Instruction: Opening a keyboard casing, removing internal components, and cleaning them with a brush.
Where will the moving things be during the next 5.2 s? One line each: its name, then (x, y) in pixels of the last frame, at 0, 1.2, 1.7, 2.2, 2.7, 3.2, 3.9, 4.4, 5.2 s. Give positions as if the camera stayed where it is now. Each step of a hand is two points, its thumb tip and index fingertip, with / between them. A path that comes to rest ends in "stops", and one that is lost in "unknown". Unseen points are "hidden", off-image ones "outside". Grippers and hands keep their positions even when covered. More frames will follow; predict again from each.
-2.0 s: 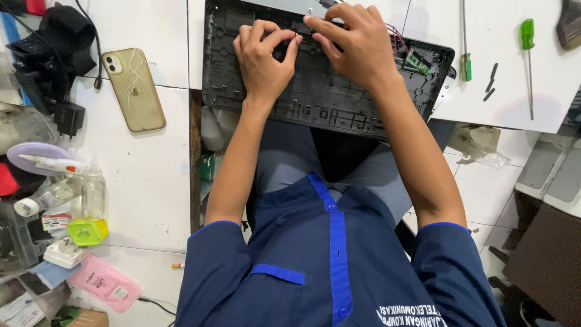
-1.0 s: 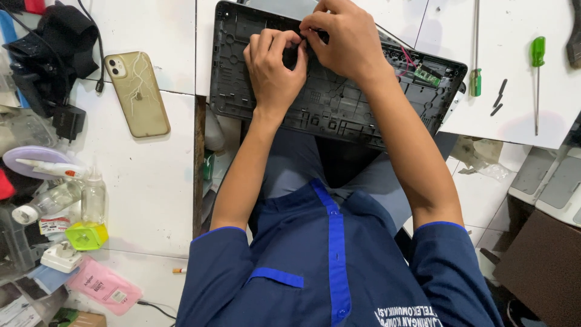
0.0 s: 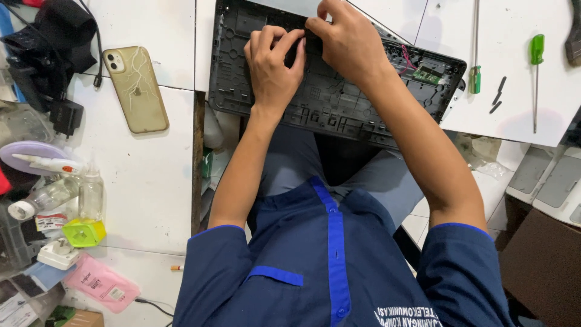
small green circuit board with wires: (428, 76) (428, 76) (428, 76) (428, 76) (428, 76) (421, 77) (412, 78) (414, 81) (418, 86)
left hand: (302, 41)/(302, 33) (301, 39)/(301, 30) (301, 39)/(300, 32) (304, 39)/(304, 25) (317, 42)/(319, 25) (338, 45)/(326, 30) (378, 66)/(385, 46) (400, 72)/(414, 63) (390, 65)/(405, 48)
right hand: (324, 24)/(312, 23) (321, 25)/(312, 25) (323, 26)/(313, 26) (361, 27)/(352, 24) (376, 35)/(368, 35) (409, 50)/(397, 40) (399, 78)/(421, 54) (427, 91)/(443, 77) (430, 92)/(440, 85)

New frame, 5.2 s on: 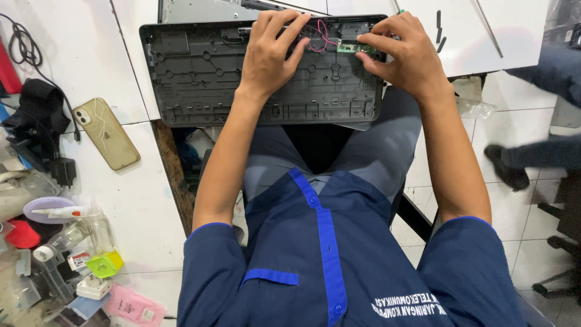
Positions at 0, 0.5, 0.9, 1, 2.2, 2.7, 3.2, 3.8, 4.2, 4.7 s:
small green circuit board with wires: (354, 47) (358, 37) (360, 40) (360, 39) (351, 37) (350, 38) (352, 39) (358, 36) (361, 36) (355, 37)
left hand: (306, 36)/(307, 15) (328, 43)/(321, 28) (320, 46)/(322, 25) (318, 45)/(321, 24) (333, 30)/(329, 32) (336, 34)/(333, 31) (342, 35)/(340, 29) (339, 34)/(337, 29) (342, 35)/(346, 33) (329, 37)/(345, 30)
right hand: (358, 49)/(359, 39) (364, 39)/(364, 26) (365, 41)/(367, 27) (363, 41)/(365, 27) (362, 36)/(358, 25) (363, 36)/(359, 26) (364, 31)/(359, 30) (390, 38)/(386, 25) (394, 48)/(390, 39) (374, 50)/(363, 33)

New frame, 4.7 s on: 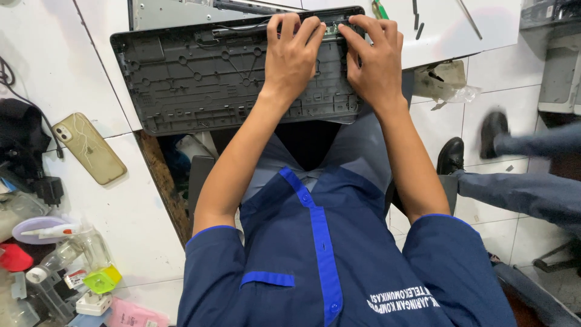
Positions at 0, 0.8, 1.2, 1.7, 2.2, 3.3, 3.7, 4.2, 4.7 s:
black plastic keyboard bottom casing: (245, 74) (245, 74) (245, 74) (246, 74) (252, 76) (123, 89) (197, 68) (246, 60) (250, 62)
small green circuit board with wires: (333, 31) (317, 34) (263, 36) stops
keyboard top half with metal backplate: (191, 13) (191, 13) (191, 13) (191, 13) (191, 13) (276, 83) (304, 123) (260, 168) (260, 168)
left hand: (306, 34)/(321, 25) (331, 56)/(323, 31) (306, 56)/(297, 31) (137, 93)/(117, 89) (131, 83)/(142, 93) (13, 168)/(38, 182) (77, 120)/(98, 129) (128, 92)/(143, 108) (133, 89)/(148, 106)
right hand: (352, 43)/(340, 27) (343, 45)/(336, 25) (352, 44)/(350, 24) (364, 84)/(367, 70) (368, 78)/(374, 65) (344, 80)/(347, 67) (359, 64)/(355, 57) (386, 35)/(388, 40) outside

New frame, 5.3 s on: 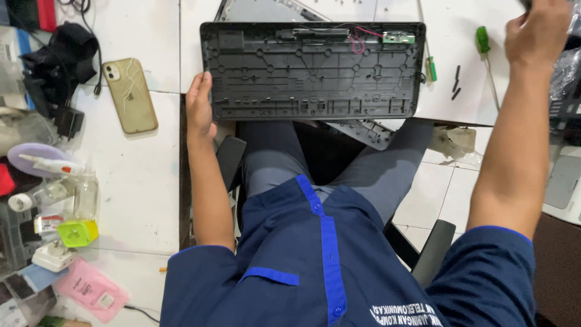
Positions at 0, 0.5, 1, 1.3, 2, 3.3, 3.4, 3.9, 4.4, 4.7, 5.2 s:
dark-handled cleaning brush: (527, 5) (428, 68) (310, 117) (320, 106) (272, 121) (191, 79) (186, 102) (196, 115) (218, 99) (219, 111) (226, 112)
left hand: (207, 74)/(214, 68) (226, 94)/(229, 76) (233, 97)/(230, 86) (230, 99)/(229, 84) (228, 98)/(228, 83) (179, 87)/(224, 66) (177, 90)/(227, 75) (214, 84)/(227, 88) (220, 86)/(231, 85) stops
right hand: (526, 13)/outside (435, 61)/(452, 46) (321, 96)/(323, 86) (340, 84)/(345, 74) (290, 106)/(295, 92) (222, 68)/(215, 58) (214, 92)/(208, 79) (226, 109)/(222, 98) (253, 89)/(240, 81) (254, 99)/(244, 91) (251, 108)/(251, 92)

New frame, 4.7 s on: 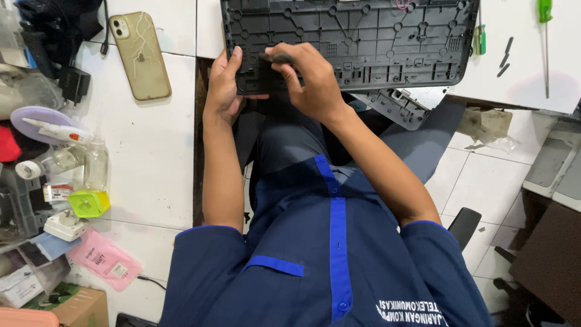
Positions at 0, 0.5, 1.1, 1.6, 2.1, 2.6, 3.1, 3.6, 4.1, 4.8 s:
black plastic keyboard bottom casing: (350, 36) (348, 35) (350, 35) (342, 37) (334, 40) (333, 37) (342, 34) (344, 34) stops
dark-handled cleaning brush: (275, 62) (284, 64) outside outside (484, 23) (482, 46) (452, 74) (369, 89) (373, 79) (349, 78)
left hand: (239, 48)/(250, 47) (238, 48)/(248, 46) (239, 47)/(240, 40) (241, 50)/(250, 44) (237, 49)/(247, 49) stops
right hand: (281, 63)/(271, 53) (278, 73)/(280, 55) outside outside (476, 20)/(493, 9) (478, 44)/(491, 33) (449, 72)/(454, 62) (369, 89)/(370, 82) (374, 80)/(371, 74) (346, 75)/(340, 74)

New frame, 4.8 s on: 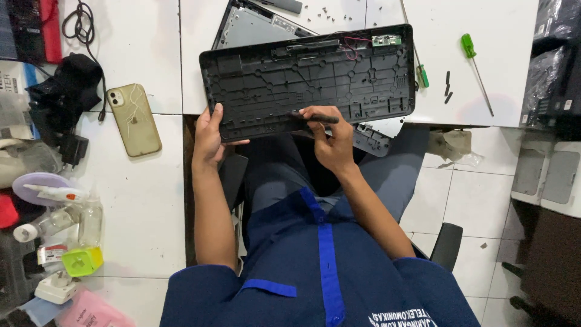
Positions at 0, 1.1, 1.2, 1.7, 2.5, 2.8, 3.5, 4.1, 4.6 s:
dark-handled cleaning brush: (313, 119) (269, 115) (264, 113) (246, 110) (205, 64) (221, 56) (239, 55) (254, 59) (282, 64)
right hand: (311, 117)/(305, 116) (267, 112)/(259, 109) (260, 117)/(253, 113) (247, 113)/(239, 111) (203, 70)/(195, 64) (219, 64)/(213, 59) (241, 61)/(234, 59) (258, 64)/(248, 62) (285, 66)/(276, 62)

